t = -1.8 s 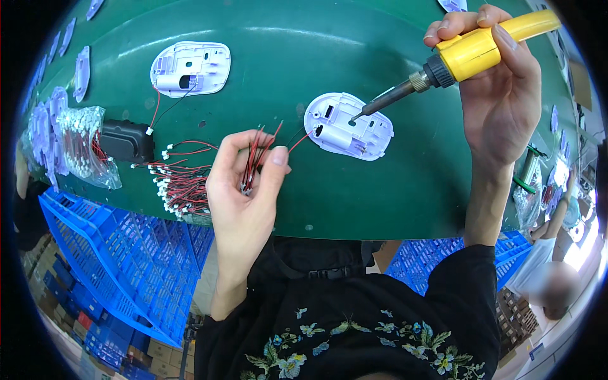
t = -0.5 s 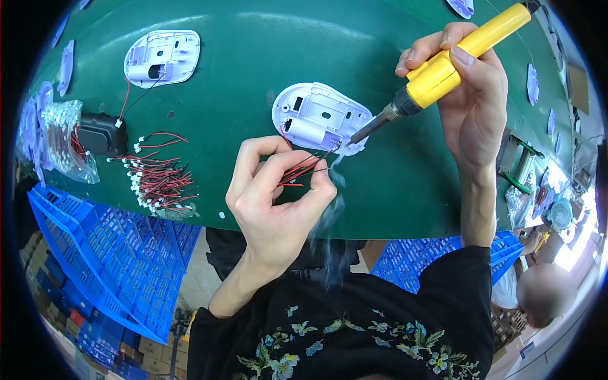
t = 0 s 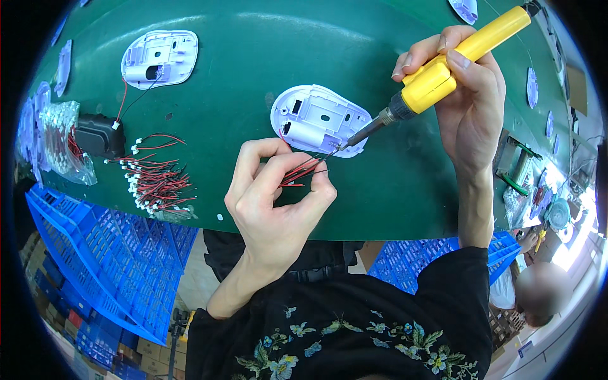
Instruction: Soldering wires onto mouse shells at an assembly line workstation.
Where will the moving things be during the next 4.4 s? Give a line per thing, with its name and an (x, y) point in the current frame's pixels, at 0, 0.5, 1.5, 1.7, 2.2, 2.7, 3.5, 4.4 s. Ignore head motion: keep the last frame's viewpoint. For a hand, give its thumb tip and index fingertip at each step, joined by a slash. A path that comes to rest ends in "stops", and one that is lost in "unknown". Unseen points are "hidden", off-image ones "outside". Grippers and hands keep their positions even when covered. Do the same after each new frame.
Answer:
yellow soldering iron: (431, 85) (431, 86) (488, 75) (510, 78) (580, 122) (568, 122) (437, 30) (401, 29)
bunch of red and black wires: (299, 171) (300, 172) (281, 173) (305, 150) outside (374, 63) (256, 134) (263, 134)
white mouse shell: (321, 120) (321, 120) (321, 119) (328, 117) (223, 41) stops
white mouse shell: hidden hidden hidden outside outside (388, 60) (341, 114) (341, 114)
left hand: (316, 173)/(304, 157) (317, 174)/(305, 158) (303, 169)/(294, 151) (300, 148)/(305, 125) outside (382, 66)/(381, 45) (282, 126)/(279, 129) (288, 125)/(281, 129)
right hand: (460, 58)/(438, 47) (460, 63)/(434, 47) (527, 68)/(497, 41) (545, 76)/(520, 50) unknown

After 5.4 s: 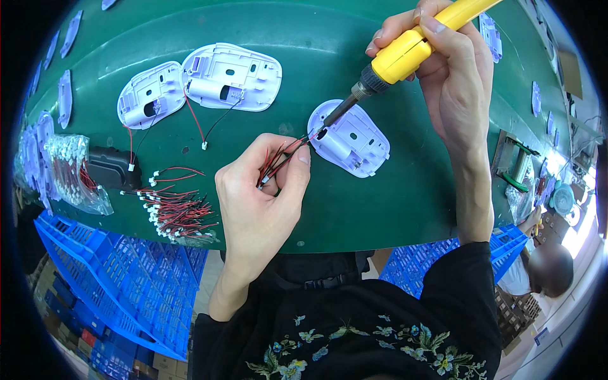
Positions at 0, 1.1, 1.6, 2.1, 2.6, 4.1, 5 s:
yellow soldering iron: (401, 57) (402, 58) (416, 58) (445, 58) (465, 72) (468, 82) (466, 86)
bunch of red and black wires: (276, 162) (276, 163) (275, 165) (258, 177) (264, 168) (229, 169) (205, 151)
white mouse shell: (349, 138) (349, 138) (349, 138) (349, 138) (349, 138) (302, 147) (303, 141)
left hand: (300, 152)/(296, 154) (302, 152)/(297, 154) (303, 152)/(298, 154) (288, 162)/(280, 156) (299, 157)/(284, 146) (248, 164)/(239, 158) (232, 129)/(228, 150)
right hand: (423, 17)/(409, 11) (424, 19)/(409, 11) (436, 27)/(424, 10) (470, 39)/(457, 10) (494, 53)/(479, 22) (501, 59)/(482, 29) (483, 58)/(474, 31)

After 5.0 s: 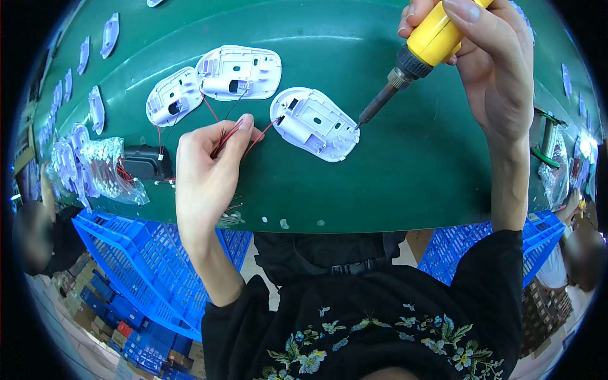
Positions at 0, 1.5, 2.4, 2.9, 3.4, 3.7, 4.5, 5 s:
yellow soldering iron: (436, 36) (370, 70) (372, 72) (373, 69) (375, 69) (372, 66) (384, 62) (385, 72)
bunch of red and black wires: (224, 141) (225, 132) (238, 156) (241, 156) (211, 162) (228, 158) (298, 183) (303, 188)
left hand: (245, 119)/(246, 138) (245, 120)/(276, 147) (266, 139)/(265, 155) (259, 142)/(252, 135) (232, 138)/(228, 154) (251, 134)/(258, 148) (300, 173)/(297, 167) (304, 182)/(301, 180)
right hand: outside (383, 30)/(370, 27) (391, 30)/(372, 30) (393, 25)/(375, 26) (396, 26)/(379, 28) (393, 25)/(375, 26) (397, 22)/(377, 24) (393, 37)/(375, 35)

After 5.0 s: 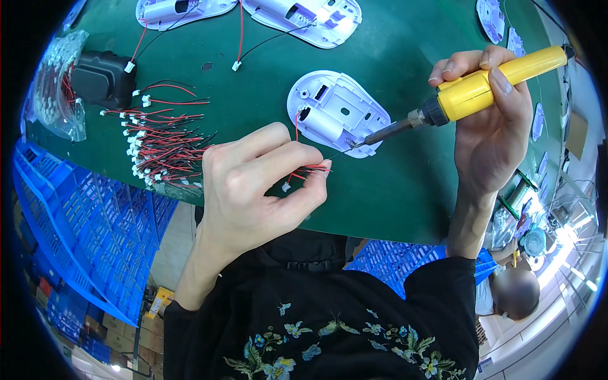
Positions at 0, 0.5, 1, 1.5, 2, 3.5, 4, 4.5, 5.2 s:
yellow soldering iron: (465, 95) (462, 95) (463, 96) (460, 96) hidden (472, 92) (478, 95) (523, 99) (596, 184)
bunch of red and black wires: (308, 171) (306, 167) (307, 168) (307, 167) (307, 167) hidden (306, 171) (319, 163) hidden
white mouse shell: (338, 113) (338, 113) (338, 113) (338, 113) (338, 113) (338, 113) (338, 113) (347, 112) outside

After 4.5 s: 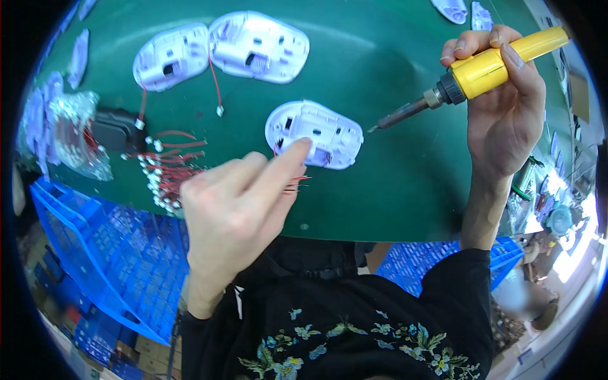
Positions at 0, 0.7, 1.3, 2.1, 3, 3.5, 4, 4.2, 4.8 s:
yellow soldering iron: (479, 73) hidden (587, 126) (439, 48) (406, 41) (413, 42) (409, 43) (400, 44) (401, 45)
bunch of red and black wires: (295, 183) outside (393, 72) (272, 150) stops
white mouse shell: (314, 135) (167, 62) stops
white mouse shell: hidden (464, 10) (418, 73) (350, 120) stops
left hand: (290, 176)/(297, 154) outside (399, 89)/(391, 70) (294, 136)/(294, 134) (303, 129)/(298, 136) stops

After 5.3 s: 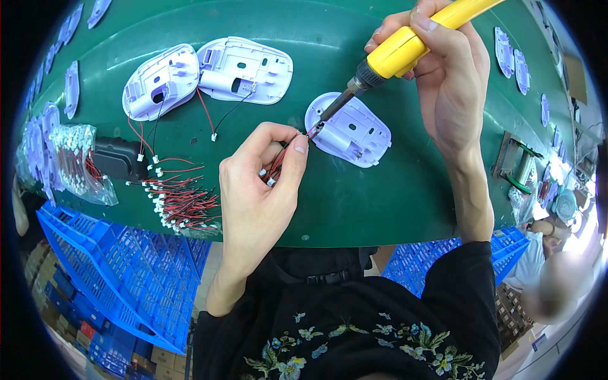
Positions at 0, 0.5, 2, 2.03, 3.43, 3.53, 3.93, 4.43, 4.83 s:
yellow soldering iron: (396, 52) (445, 41) (394, 55) (394, 55) (395, 54) (392, 54) (392, 55) (395, 54) (406, 52)
right hand: (410, 19)/(404, 11) (478, 10)/(461, 3) (410, 22)/(403, 17) (412, 21)/(405, 16) (413, 19)/(406, 14) (413, 19)/(405, 14) (408, 13)/(403, 10) (414, 20)/(407, 11) (427, 18)/(418, 10)

